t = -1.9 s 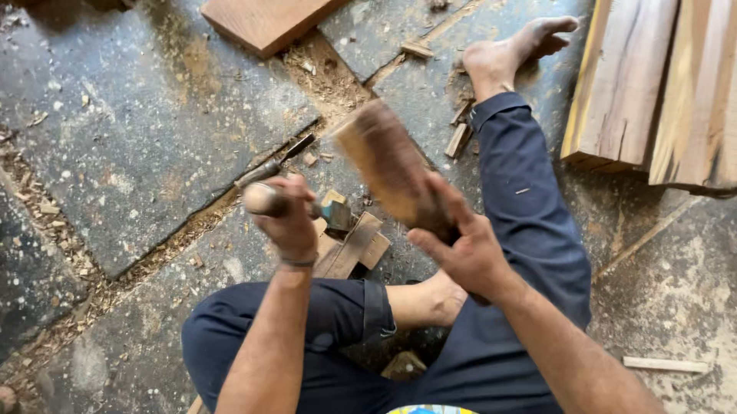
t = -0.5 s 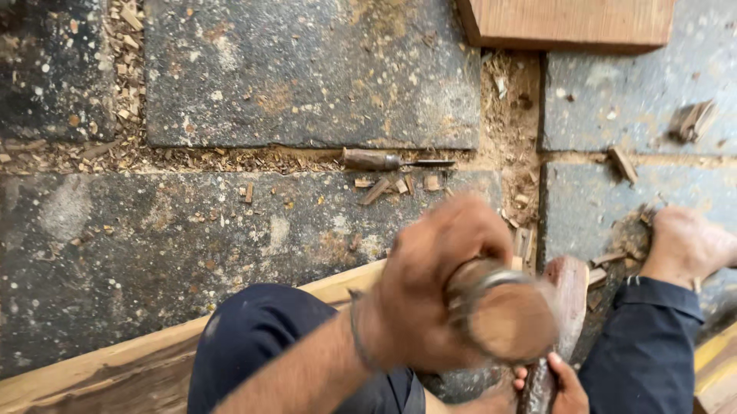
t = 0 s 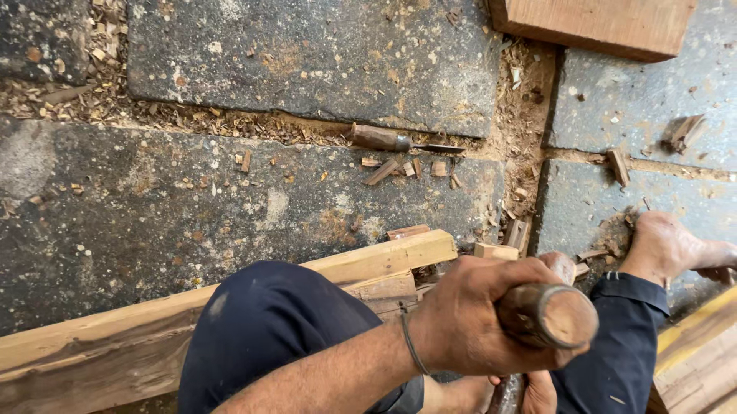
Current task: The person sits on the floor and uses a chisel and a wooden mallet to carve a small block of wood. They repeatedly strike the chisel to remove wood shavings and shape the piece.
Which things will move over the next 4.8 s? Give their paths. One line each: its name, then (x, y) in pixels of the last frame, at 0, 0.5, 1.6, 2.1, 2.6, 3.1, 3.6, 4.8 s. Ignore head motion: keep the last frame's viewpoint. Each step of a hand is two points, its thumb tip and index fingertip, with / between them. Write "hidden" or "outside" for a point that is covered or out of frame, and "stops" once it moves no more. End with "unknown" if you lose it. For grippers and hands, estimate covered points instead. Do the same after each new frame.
wooden club mallet: (521, 370) outside (587, 303) outside outside (625, 373) (568, 271) (612, 322)
wide chisel with blue neck: (536, 314) (536, 283) (530, 300) (550, 315) (581, 336) (523, 310) (468, 244) (573, 317)
long notched wooden plank: (150, 345) (150, 345) (150, 345) (150, 345) (150, 345) (150, 345) (150, 345) (196, 334)
left hand: (567, 360)/(555, 306) (568, 361)/(565, 319) (590, 384)/(615, 338) outside/(577, 381) outside/(569, 373) (566, 379)/(589, 335) (531, 300)/(500, 273) (218, 307)/(222, 269)
right hand: (525, 354)/(514, 338) outside outside/(666, 399) outside outside/(702, 395) outside/(700, 387) (551, 278)/(597, 270) (463, 276)/(451, 273)

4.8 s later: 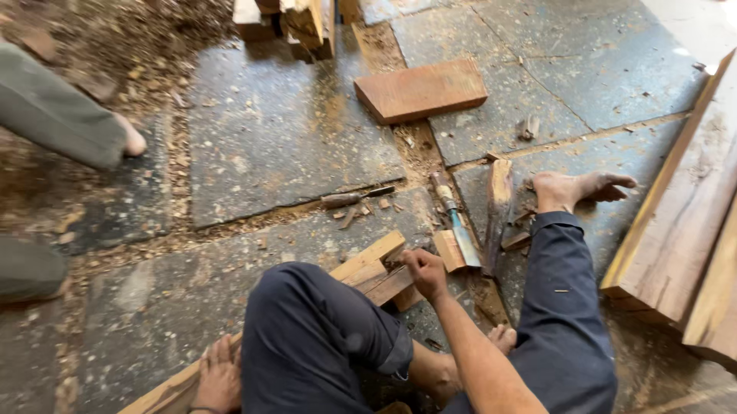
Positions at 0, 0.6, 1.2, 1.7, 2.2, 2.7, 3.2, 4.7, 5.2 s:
wooden club mallet: (496, 215) (496, 215) (496, 215) (496, 215) (496, 215) (496, 215) (496, 215) (487, 185) (524, 211)
wide chisel with blue neck: (455, 219) (455, 219) (455, 219) (455, 219) (455, 219) (455, 219) (436, 177) (373, 138) (390, 73)
long notched wooden plank: (230, 362) (233, 385) (227, 351) (225, 367) (226, 370) (211, 370) (191, 378) stops
left hand: (247, 367)/(242, 333) outside/(247, 345) (220, 374)/(215, 323) (234, 350)/(225, 321) (240, 322)/(227, 327) (219, 321)/(211, 319) (344, 135)/(349, 124) (347, 127)/(336, 121) (395, 167)/(385, 160)
right hand: (409, 248)/(408, 257) (412, 259)/(418, 261) (389, 247)/(410, 227) (399, 238)/(418, 229) (406, 291)/(416, 255) (433, 244)/(435, 231) (434, 205)/(444, 189) (475, 228)/(506, 187) (513, 255)/(512, 245)

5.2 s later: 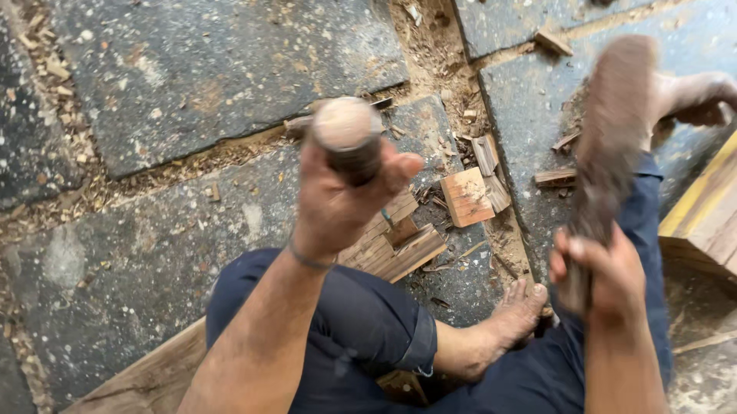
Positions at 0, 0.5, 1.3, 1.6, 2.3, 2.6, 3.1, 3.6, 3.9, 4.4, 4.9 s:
wooden club mallet: (605, 173) (617, 255) (637, 379) (637, 378) (522, 235) (471, 171) outside (534, 288) (563, 343) (548, 332) (567, 348)
wide chisel with blue neck: (355, 155) (405, 360) (416, 342) (379, 294) (406, 292) (407, 274) (409, 249) (391, 251) (346, 176) (442, 107) (480, 105)
left hand: (409, 168)/(393, 147) (468, 348)/(454, 307) (471, 333)/(462, 288) (442, 288)/(435, 254) (455, 280)/(444, 250) (453, 284)/(445, 251) (449, 241)/(442, 219) (437, 240)/(423, 229) (252, 141)/(282, 133) (382, 89)/(397, 96) (350, 81)/(340, 63)

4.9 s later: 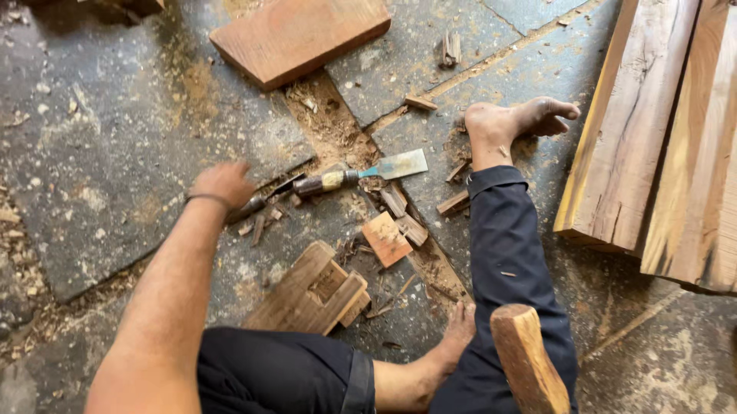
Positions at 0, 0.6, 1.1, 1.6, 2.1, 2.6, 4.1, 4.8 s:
wooden club mallet: (530, 366) (533, 370) (528, 365) (545, 365) (548, 374) outside (346, 250) (274, 258)
narrow wooden-handled chisel: (258, 201) (251, 201) (140, 261) (242, 390) (250, 364) (273, 366) (289, 307) (274, 300)
left hand: (258, 179)/(248, 166) (246, 211)/(236, 194) (151, 194)/(131, 184) (340, 284)/(325, 268) (331, 270)/(318, 268) (345, 275)/(333, 273) (352, 270)/(340, 261) (335, 245)/(327, 236)
right hand: (522, 155)/(559, 113) (524, 159)/(551, 136) (526, 412)/(533, 402) (535, 412)/(541, 404) outside/(543, 411) (422, 387)/(444, 311) (399, 384)/(415, 347) (356, 342)/(381, 288)

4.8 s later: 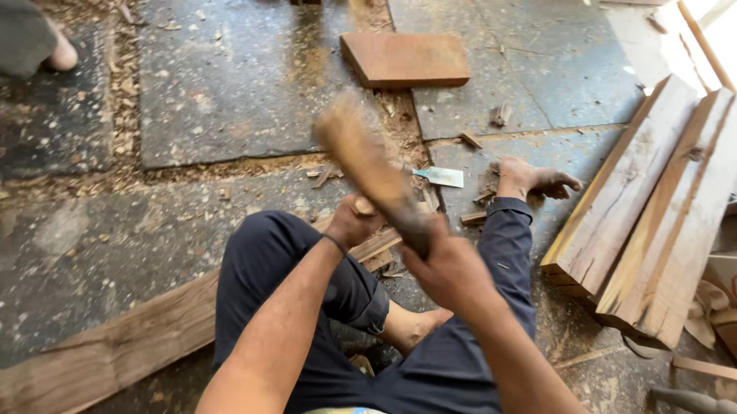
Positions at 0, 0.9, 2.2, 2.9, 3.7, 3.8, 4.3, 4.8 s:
wooden club mallet: (378, 178) (445, 259) (493, 114) (448, 241) (446, 249) (456, 234) (397, 177) (390, 194)
narrow wooden-handled chisel: (364, 208) (366, 182) (372, 217) (359, 196) (371, 180) (369, 188) hidden hidden
left hand: (383, 214)/(380, 205) (394, 185)/(380, 182) (392, 216)/(382, 214) (387, 194)/(374, 189) (399, 180)/(386, 178) (398, 189)/(384, 188) (400, 221)/(398, 210) (398, 227)/(392, 210)
right hand: (414, 250)/(439, 223) (432, 277)/(433, 283) (474, 231)/(485, 212) (440, 273)/(447, 264) (429, 269)/(430, 271) (438, 262)/(439, 262) (428, 246)/(439, 224) (439, 242)/(454, 224)

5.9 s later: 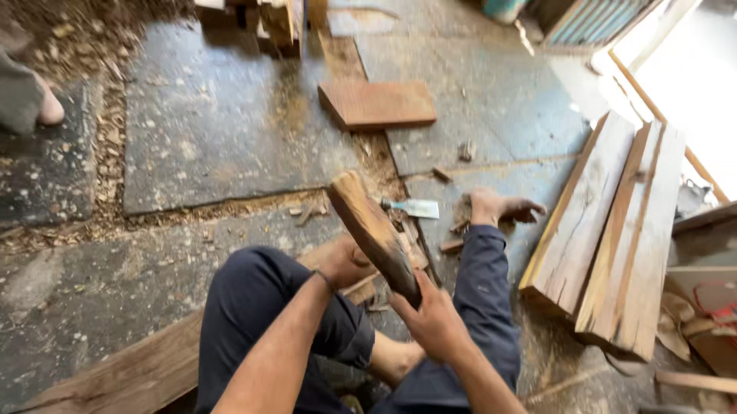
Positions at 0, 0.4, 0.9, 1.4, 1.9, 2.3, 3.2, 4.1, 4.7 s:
wooden club mallet: (378, 239) (370, 210) (371, 214) (376, 243) (368, 233) (410, 275) (431, 282) (435, 272) (416, 294)
wide chisel with blue neck: (401, 206) (401, 206) (401, 206) (401, 206) (401, 206) (401, 206) (401, 206) (400, 183) (436, 143)
narrow wooden-handled chisel: (360, 258) hidden hidden hidden hidden (297, 204) (307, 197) (297, 207) (297, 207)
left hand: (376, 247)/(379, 232) (367, 239)/(365, 229) (368, 232)/(368, 223) (356, 237)/(362, 224) (339, 227)/(347, 217) (332, 190)/(321, 184) (319, 203)/(320, 189) (357, 185)/(364, 168) (455, 149)/(441, 130)
right hand: (393, 276)/(408, 252) (388, 273)/(408, 246) (387, 271)/(408, 243) (393, 284)/(409, 254) (385, 289)/(404, 262) (397, 297)/(399, 297) (422, 299)/(414, 301) (498, 202)/(498, 207) (409, 302)/(406, 308)

